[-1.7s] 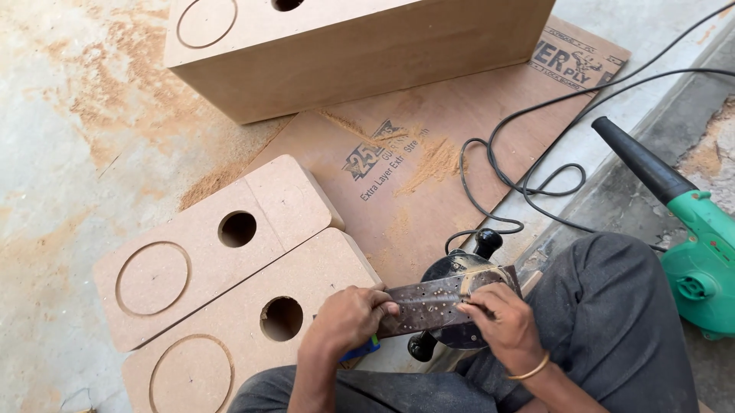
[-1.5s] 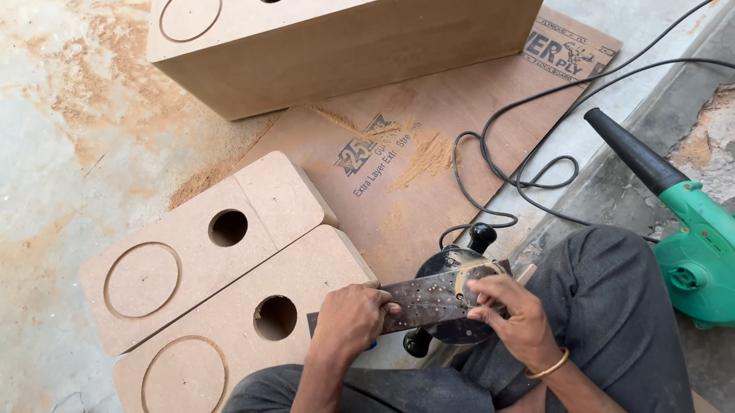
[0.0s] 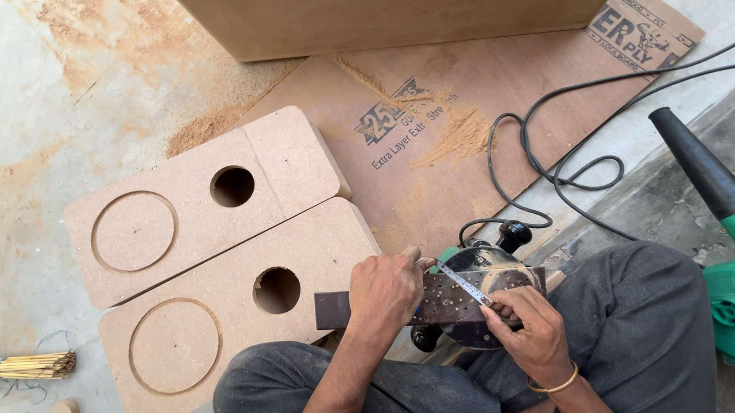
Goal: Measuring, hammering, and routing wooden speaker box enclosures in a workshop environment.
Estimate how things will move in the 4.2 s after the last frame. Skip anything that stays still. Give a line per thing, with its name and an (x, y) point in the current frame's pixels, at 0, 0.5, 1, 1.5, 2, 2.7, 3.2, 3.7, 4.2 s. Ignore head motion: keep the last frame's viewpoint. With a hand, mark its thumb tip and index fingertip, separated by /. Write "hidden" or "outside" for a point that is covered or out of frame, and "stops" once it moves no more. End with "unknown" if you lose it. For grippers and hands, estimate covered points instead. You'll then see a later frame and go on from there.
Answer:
blue tape measure: (442, 270) (444, 272) (412, 316) (395, 323) (386, 327) (393, 318) (435, 265) stops
left hand: (428, 262)/(409, 275) (421, 264)/(407, 283) (431, 272)/(425, 277) (425, 276)/(418, 282) (418, 287)/(412, 289) (414, 274)/(397, 285) (425, 260)/(406, 269) stops

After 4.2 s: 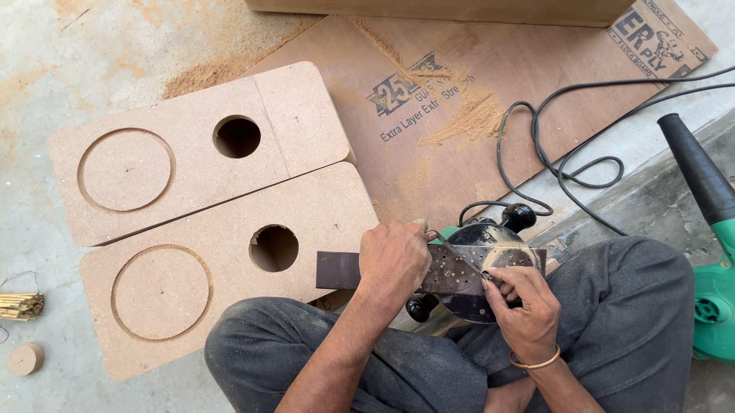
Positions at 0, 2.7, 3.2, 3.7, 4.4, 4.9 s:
blue tape measure: (442, 240) outside stops
blue and silver marker pen: hidden hidden hidden outside (498, 262) (499, 261)
right hand: (486, 283)/(492, 270) outside outside (675, 272)/(671, 260) (460, 254)/(462, 247) (460, 254)/(463, 246)

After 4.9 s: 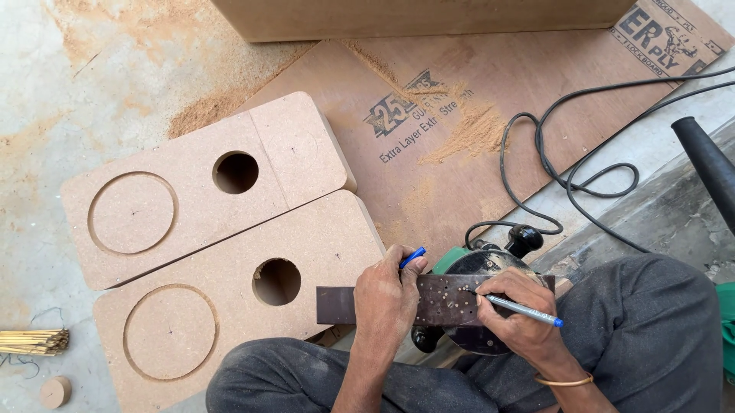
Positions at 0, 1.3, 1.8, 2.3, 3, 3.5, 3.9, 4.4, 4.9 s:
green plunge router with circle jig: (482, 298) (482, 298) (482, 298) (417, 254) (493, 336) (504, 317) (507, 302) (503, 298) (503, 308)
blue tape measure: outside outside outside outside (664, 401) (543, 394) (548, 369) (548, 333) (542, 343)
blue and silver marker pen: (521, 309) (533, 296) (526, 301) outside hidden hidden hidden hidden hidden
blue pen cap: (412, 256) (465, 286) hidden hidden hidden hidden hidden hidden hidden
left hand: (423, 260)/(417, 264) (457, 289)/(464, 282) (471, 289)/(474, 282) (373, 251)/(377, 222) (443, 289)/(443, 304) (472, 335)/(449, 332) (465, 314)/(459, 313) (459, 312)/(453, 278) (458, 309)/(450, 276)
right hand: (478, 299)/(481, 291) (495, 294)/(485, 280) (480, 291)/(466, 290) outside (549, 403)/(572, 382) (494, 387)/(500, 341) (517, 383)/(514, 370) (518, 335)/(519, 336) (517, 340)/(519, 338)

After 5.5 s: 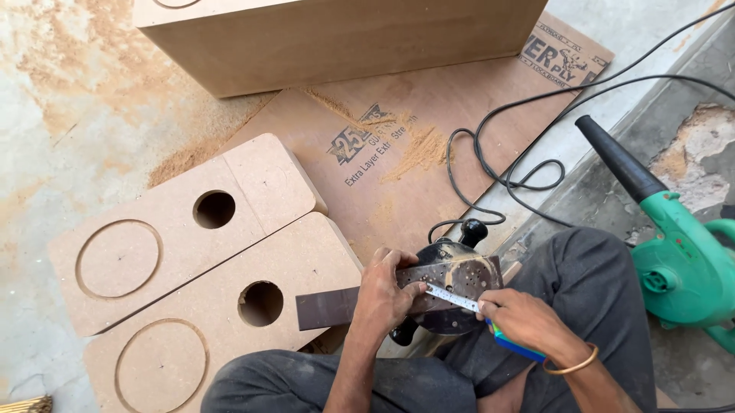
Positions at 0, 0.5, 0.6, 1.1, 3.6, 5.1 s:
green plunge router with circle jig: (450, 285) (450, 280) (450, 277) (449, 278) (448, 294) (356, 234)
left hand: (427, 288)/(415, 263) (424, 284)/(415, 261) (423, 284)/(414, 260) (424, 282)/(413, 259) (283, 291)/(268, 291) (205, 237)/(212, 266)

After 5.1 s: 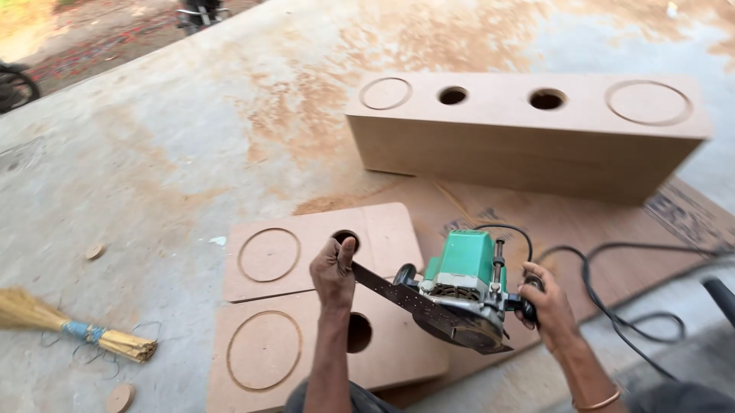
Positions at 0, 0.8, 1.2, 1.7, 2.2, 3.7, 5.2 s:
green plunge router with circle jig: (462, 287) (435, 283) (442, 285) (438, 281) (442, 288) (431, 291) (437, 287)
left hand: (354, 241)/(343, 266) (350, 282)/(312, 262) (355, 280)/(317, 266) (350, 286)/(316, 262) (351, 287)/(325, 267) (303, 272)/(320, 268) (308, 266)/(325, 264)
right hand: (521, 288)/(523, 267) (481, 270)/(499, 250) (426, 220)/(446, 227) (446, 216)/(451, 234) (428, 225)/(450, 234) (466, 302)/(490, 297) (479, 315)/(481, 309)

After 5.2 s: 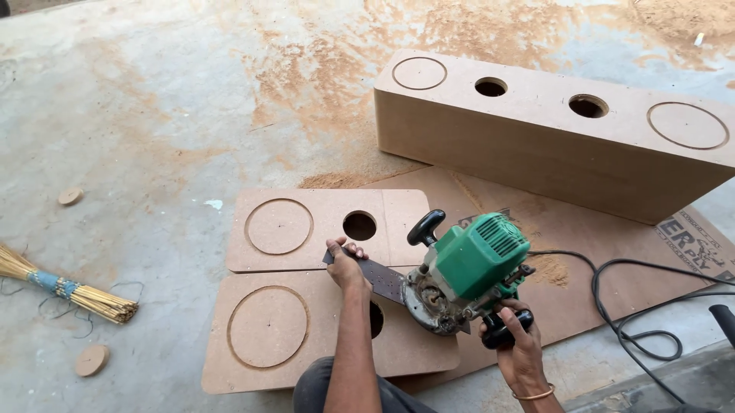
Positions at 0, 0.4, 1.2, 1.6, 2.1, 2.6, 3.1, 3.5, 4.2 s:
green plunge router with circle jig: (465, 275) (468, 262) (543, 254) (596, 239) (601, 229) (584, 230) (568, 217) (563, 210) (556, 210)
short MDF speaker box: (328, 326) (343, 318) (396, 309) (463, 305) (455, 308) (448, 313) (474, 331) (466, 329) (457, 331)
left hand: (329, 239)/(347, 239) (374, 284)/(367, 308) (414, 319)/(398, 337) (509, 295)/(493, 316) (504, 373)/(481, 301) (483, 355)/(470, 314) (502, 326)/(489, 280) (505, 325)/(499, 280) (485, 257)/(471, 237)
right hand: (507, 307)/(506, 303) (500, 297)/(507, 303) (561, 280)/(564, 282) (618, 267)/(623, 267) (622, 251)/(626, 252) (608, 240)/(610, 242) (594, 210)/(600, 215) (578, 197)/(585, 198) (592, 206)/(598, 205)

